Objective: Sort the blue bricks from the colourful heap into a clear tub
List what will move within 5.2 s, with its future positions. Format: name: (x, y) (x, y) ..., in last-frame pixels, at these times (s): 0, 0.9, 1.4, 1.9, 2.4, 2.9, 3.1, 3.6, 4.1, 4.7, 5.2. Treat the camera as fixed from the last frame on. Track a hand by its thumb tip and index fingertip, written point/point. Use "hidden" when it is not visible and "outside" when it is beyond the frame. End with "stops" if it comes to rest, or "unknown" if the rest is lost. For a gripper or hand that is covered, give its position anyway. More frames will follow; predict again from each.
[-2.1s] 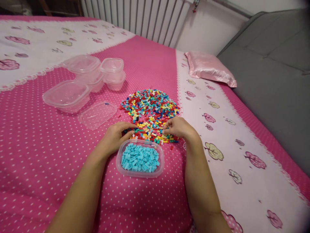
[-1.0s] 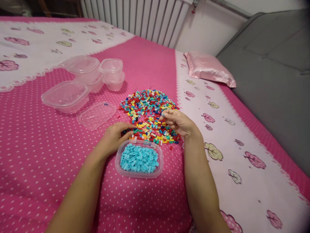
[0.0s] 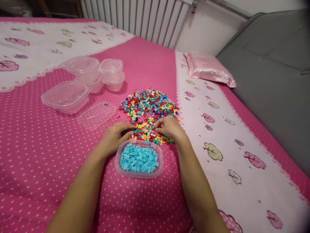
left hand: (134, 132)/(136, 129) (134, 132)/(136, 129) (134, 132)/(137, 129) (134, 132)/(136, 128) (130, 129)/(135, 128) (124, 125)/(131, 124) (124, 125)/(131, 124) (125, 125)/(131, 125) (128, 127)/(133, 126) (135, 128)/(137, 121) (135, 127)/(133, 117)
right hand: (158, 130)/(155, 129) (155, 118)/(155, 120) (161, 132)/(158, 132) (151, 133)/(150, 130) (152, 133)/(148, 130) (147, 124)/(149, 124) (158, 109)/(161, 111) (158, 113)/(156, 114) (153, 126)/(150, 127) (153, 121)/(150, 121) (153, 120)/(151, 121)

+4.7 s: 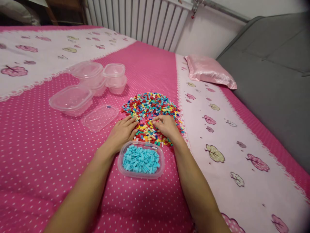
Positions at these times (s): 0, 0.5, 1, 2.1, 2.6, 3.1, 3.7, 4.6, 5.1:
first handful of light blue bricks: hidden hidden hidden (154, 127) (151, 129) (145, 128) hidden hidden hidden
left hand: (137, 129)/(139, 123) (137, 129)/(135, 119) (138, 130)/(138, 123) (138, 127)/(143, 117) (139, 128)/(148, 129) (128, 117)/(134, 119) (128, 117)/(133, 120) (130, 119)/(132, 114) (131, 120)/(131, 114)
right hand: (154, 123)/(152, 123) (154, 122)/(152, 123) (154, 123)/(152, 123) (149, 116)/(144, 120) (146, 116)/(141, 121) (146, 115)/(138, 119) (139, 124)/(130, 134) (172, 119)/(168, 113) (166, 126)/(153, 119)

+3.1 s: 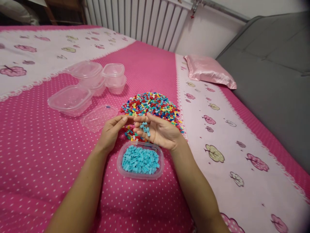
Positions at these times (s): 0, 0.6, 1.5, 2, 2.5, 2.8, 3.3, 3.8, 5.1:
left hand: (128, 117)/(134, 119) (128, 117)/(133, 120) (130, 119)/(132, 114) (130, 120)/(130, 114) (130, 120)/(133, 117) (130, 120)/(132, 118) (126, 117)/(131, 117) (125, 115)/(128, 114) (107, 106)/(127, 110)
right hand: (146, 115)/(137, 119) (139, 124)/(130, 135) (172, 119)/(168, 113) (166, 126)/(153, 119) (169, 126)/(164, 130) (166, 122)/(162, 120) (158, 126)/(156, 125) (183, 107)/(184, 107) (150, 120)/(148, 120)

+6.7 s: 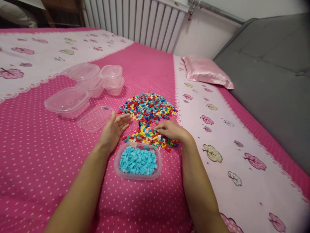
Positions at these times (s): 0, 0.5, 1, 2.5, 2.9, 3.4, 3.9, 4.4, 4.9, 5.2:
right hand: (159, 131)/(153, 131) (166, 117)/(162, 112) (168, 118)/(162, 116) (161, 124)/(162, 123) (166, 113)/(168, 113) (175, 110)/(175, 109) (161, 123)/(157, 119) (160, 122)/(159, 118) (160, 120)/(161, 120) (165, 115)/(168, 115)

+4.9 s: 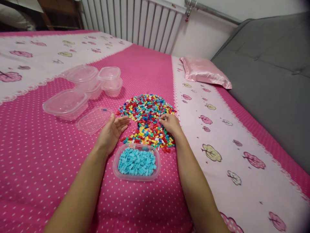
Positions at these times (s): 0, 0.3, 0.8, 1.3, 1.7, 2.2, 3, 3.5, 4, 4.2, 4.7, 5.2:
second handful of light blue bricks: hidden hidden (178, 115) (175, 115) (173, 116) (170, 116) (168, 110) (165, 110) (159, 115) (160, 114) (158, 114) (152, 123)
right hand: (159, 120)/(160, 121) (163, 115)/(167, 116) (176, 108)/(175, 109) (157, 121)/(157, 119) (157, 120)/(158, 120) (171, 112)/(173, 109) (168, 114)/(169, 105) (165, 111)/(165, 105) (163, 111)/(158, 106) (163, 114)/(156, 104) (160, 115)/(155, 105) (153, 110)/(144, 115)

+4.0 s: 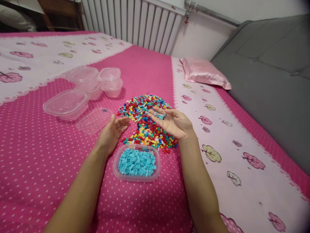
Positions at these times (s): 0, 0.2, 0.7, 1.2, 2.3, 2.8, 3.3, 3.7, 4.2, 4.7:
second handful of light blue bricks: (159, 116) (160, 115) (158, 114) (152, 123) hidden hidden hidden hidden hidden hidden
right hand: (163, 111)/(158, 106) (163, 115)/(156, 105) (160, 116)/(155, 106) (153, 111)/(144, 116) (169, 115)/(171, 110) (157, 120)/(155, 114) (161, 134)/(154, 135) (171, 128)/(165, 129) (172, 128)/(168, 127) (163, 133)/(168, 134)

